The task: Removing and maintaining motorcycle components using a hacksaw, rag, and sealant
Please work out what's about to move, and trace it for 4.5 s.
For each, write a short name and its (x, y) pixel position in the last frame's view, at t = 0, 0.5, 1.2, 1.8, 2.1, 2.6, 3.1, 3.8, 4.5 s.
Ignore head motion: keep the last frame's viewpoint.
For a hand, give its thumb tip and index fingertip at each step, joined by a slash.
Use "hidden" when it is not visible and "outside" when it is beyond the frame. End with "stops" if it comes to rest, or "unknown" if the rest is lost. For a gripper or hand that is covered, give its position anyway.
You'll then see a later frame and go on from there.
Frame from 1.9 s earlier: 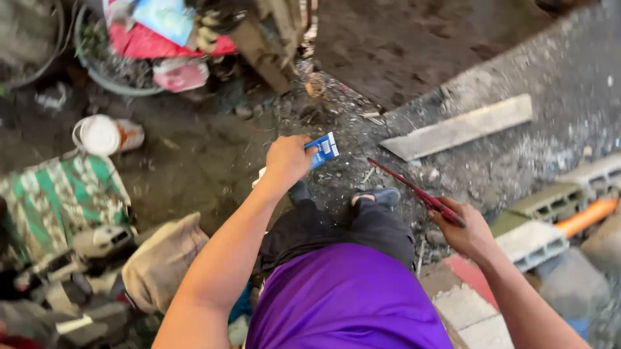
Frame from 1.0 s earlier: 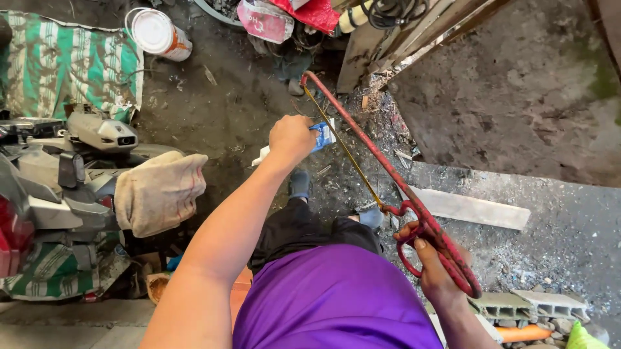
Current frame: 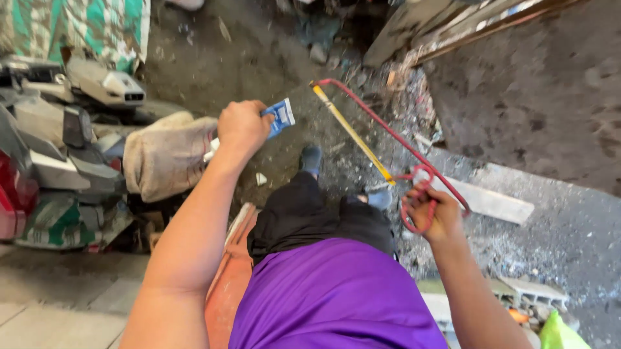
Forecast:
blue and white plastic tube: (270, 121) (255, 172) (266, 157) (259, 140) (267, 138) (285, 134) (340, 121) (347, 112) (353, 114)
red hacksaw with yellow blade: (386, 147) (330, 197) (337, 172) (324, 199) (301, 201) (396, 171) (401, 172) (406, 162) (393, 118)
left hand: (270, 119)/(268, 115) (253, 168)/(251, 164) (264, 154)/(263, 151) (258, 133)/(254, 129) (266, 132)/(262, 130) (284, 129)/(283, 126) (339, 115)/(335, 118) (347, 106)/(344, 105) (355, 111)/(351, 115)
right hand: (427, 192)/(422, 183) (353, 208)/(348, 204) (361, 200)/(356, 191) (362, 222)/(350, 217) (328, 218)/(324, 215) (431, 220)/(421, 214) (442, 239)/(427, 235) (444, 232)/(429, 229) (420, 184)/(409, 182)

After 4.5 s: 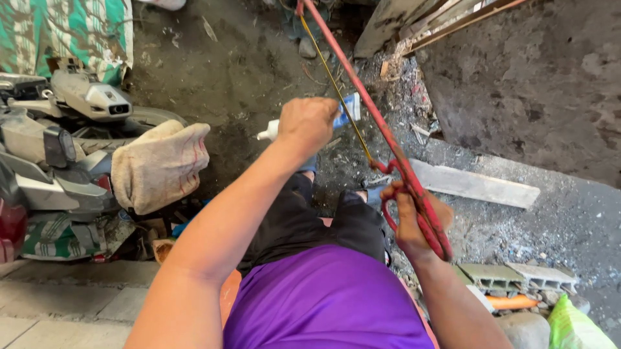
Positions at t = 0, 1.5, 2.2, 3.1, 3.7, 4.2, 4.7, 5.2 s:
blue and white plastic tube: (334, 114) (325, 111) (305, 95) (304, 100) (306, 103) (300, 102) (297, 97) (309, 115)
red hacksaw with yellow blade: (369, 121) (349, 107) (340, 104) (356, 161) (352, 151) (338, 139) (333, 103) (329, 82)
left hand: (335, 112)/(332, 116) (316, 114)/(317, 119) (302, 99)/(298, 105) (306, 99)/(305, 97) (306, 99)/(307, 98) (298, 92)/(295, 95) (295, 98)/(295, 97) (316, 106)/(317, 105)
right hand: (400, 190)/(389, 188) (372, 173)/(361, 172) (364, 173)/(351, 176) (389, 226)/(378, 220) (383, 208)/(372, 206) (367, 189)/(359, 195) (358, 159)/(348, 159) (353, 136)/(345, 141)

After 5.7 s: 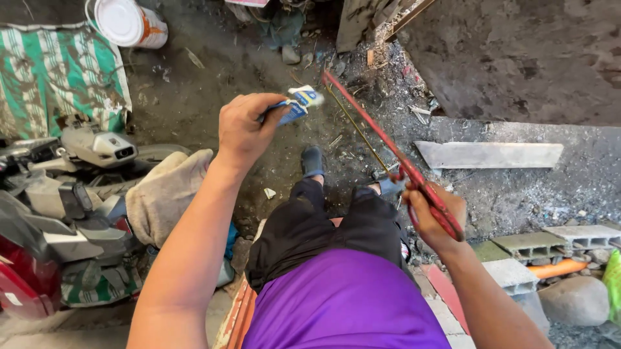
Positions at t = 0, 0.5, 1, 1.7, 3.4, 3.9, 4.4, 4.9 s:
blue and white plastic tube: (286, 111) (422, 156) (563, 241) (539, 258) hidden hidden (468, 246) (483, 247)
red hacksaw with yellow blade: (383, 150) (438, 228) (474, 257) (435, 268) hidden (415, 201) (476, 217) (507, 211)
wooden-handled claw hammer and metal rod: hidden (394, 261) (394, 261) (394, 261) (391, 259) (407, 264) (430, 271) (469, 268)
left hand: (287, 106)/(286, 102) (428, 162)/(427, 147) (567, 241)/(574, 228) (545, 254)/(544, 251) unknown
right hand: (414, 191)/(407, 191) (437, 246)/(436, 242) (444, 260)/(452, 258) (415, 273)/(419, 268) (380, 255)/(377, 255) (390, 264)/(387, 265) (411, 264)/(406, 269) (432, 257)/(433, 265)

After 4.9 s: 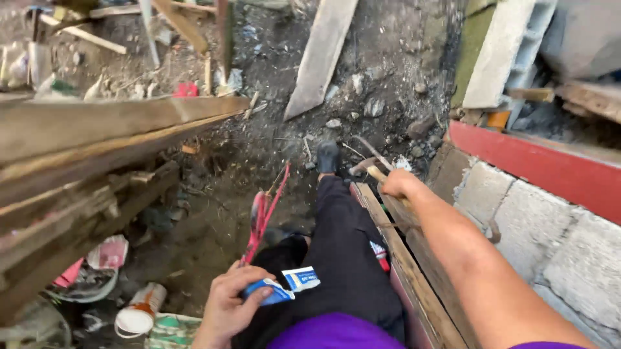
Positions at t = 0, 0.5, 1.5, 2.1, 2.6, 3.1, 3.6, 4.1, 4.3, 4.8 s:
blue and white plastic tube: (267, 292) outside outside outside outside outside outside outside outside outside
red hacksaw with yellow blade: (265, 211) outside outside outside outside outside outside outside outside (16, 288)
wooden-handled claw hammer and metal rod: (390, 184) (308, 214) (53, 338) (8, 339) (45, 289) (63, 273) (57, 290) stops
left hand: (272, 283)/(272, 277) outside outside outside outside outside outside outside outside outside
right hand: (383, 189)/(393, 191) (303, 220)/(311, 210) (60, 344)/(69, 321) (11, 341)/(19, 326) (52, 291)/(53, 280) (64, 276)/(66, 262) outside outside outside (13, 283)/(10, 275)

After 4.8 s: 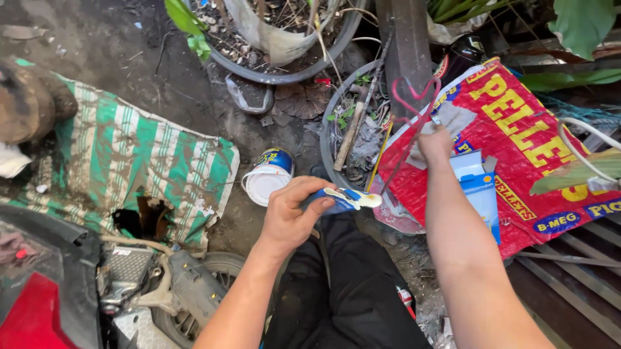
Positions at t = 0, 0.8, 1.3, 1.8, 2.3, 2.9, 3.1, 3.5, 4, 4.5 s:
blue and white plastic tube: (330, 201) outside outside outside (135, 234) outside outside outside hidden hidden
red hacksaw with yellow blade: (403, 131) (353, 279) (353, 279) (353, 279) (353, 279) (353, 279) (353, 279) hidden hidden hidden
left hand: (333, 198)/(333, 188) outside outside outside (169, 256)/(127, 196) outside outside outside unknown
right hand: (415, 137)/(422, 127) outside outside outside (213, 295)/(226, 302) (41, 168)/(50, 154) (39, 136)/(46, 119) (6, 23)/(14, 7) outside outside

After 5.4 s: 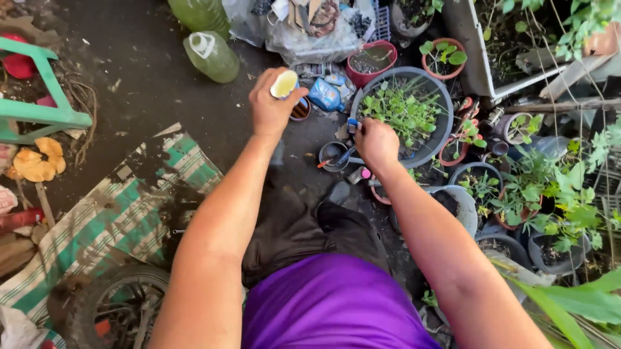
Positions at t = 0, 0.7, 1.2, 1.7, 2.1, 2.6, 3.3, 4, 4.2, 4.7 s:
blue and white plastic tube: (284, 85) (262, 59) (260, 56) (258, 51) (260, 50) (282, 70) (292, 70) (284, 58) (306, 79) (310, 278)
small flat blue and white tube end piece: (354, 126) (322, 102) (315, 97) (328, 63) (323, 24) (323, 24) (323, 24) (323, 24) hidden hidden
left hand: (308, 87)/(288, 72) (285, 67)/(271, 47) (281, 64)/(268, 47) (280, 60)/(266, 41) (282, 60)/(270, 42) (305, 80)/(297, 53) (312, 81)/(307, 55) (317, 64)/(291, 34) (342, 90)/(318, 63) (344, 267)/(301, 264)
right hand: (359, 127)/(362, 134) (317, 100)/(323, 97) (310, 91)/(316, 91) (319, 61)/(326, 64) (327, 131)/(332, 135) (348, 172)/(352, 173) (343, 174)/(348, 173) (418, 181)/(421, 177) (431, 175)/(431, 170) (366, 201)/(357, 190)

